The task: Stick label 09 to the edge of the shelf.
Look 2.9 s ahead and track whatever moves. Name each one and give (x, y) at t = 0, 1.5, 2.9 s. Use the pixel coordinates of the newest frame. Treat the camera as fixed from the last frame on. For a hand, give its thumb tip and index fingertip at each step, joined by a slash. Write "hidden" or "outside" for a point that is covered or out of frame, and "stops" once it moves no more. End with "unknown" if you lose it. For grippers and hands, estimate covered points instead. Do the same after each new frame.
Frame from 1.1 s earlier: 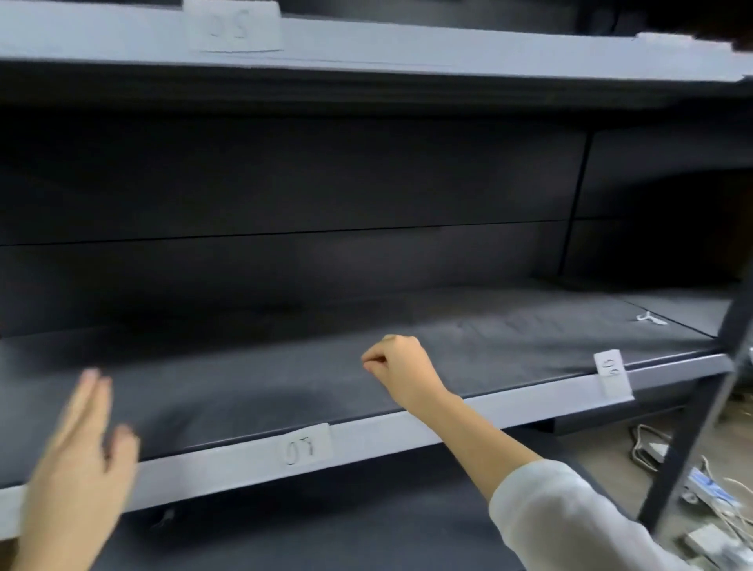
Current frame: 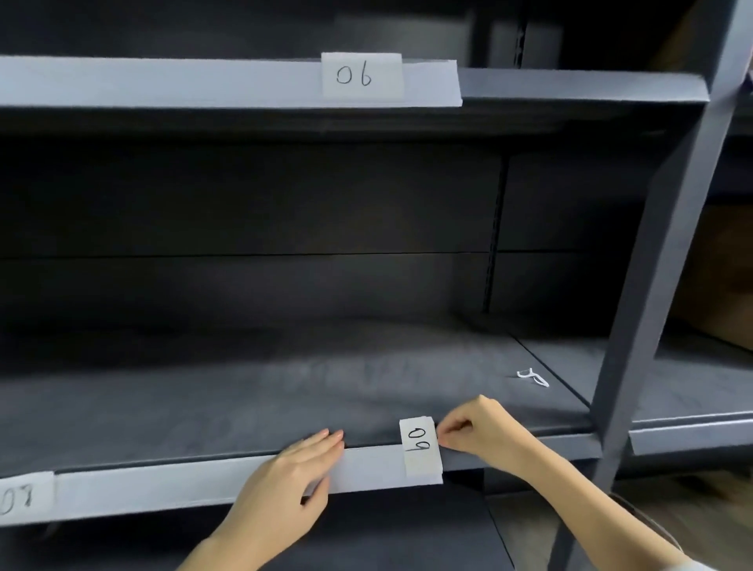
white paper label marked 09: (419, 445) (386, 459) (387, 461)
left hand: (324, 487)/(350, 463) (293, 511)/(327, 467) (297, 491)/(329, 469)
right hand: (443, 433)/(434, 437) (380, 425)/(376, 432) (409, 410)/(395, 418)

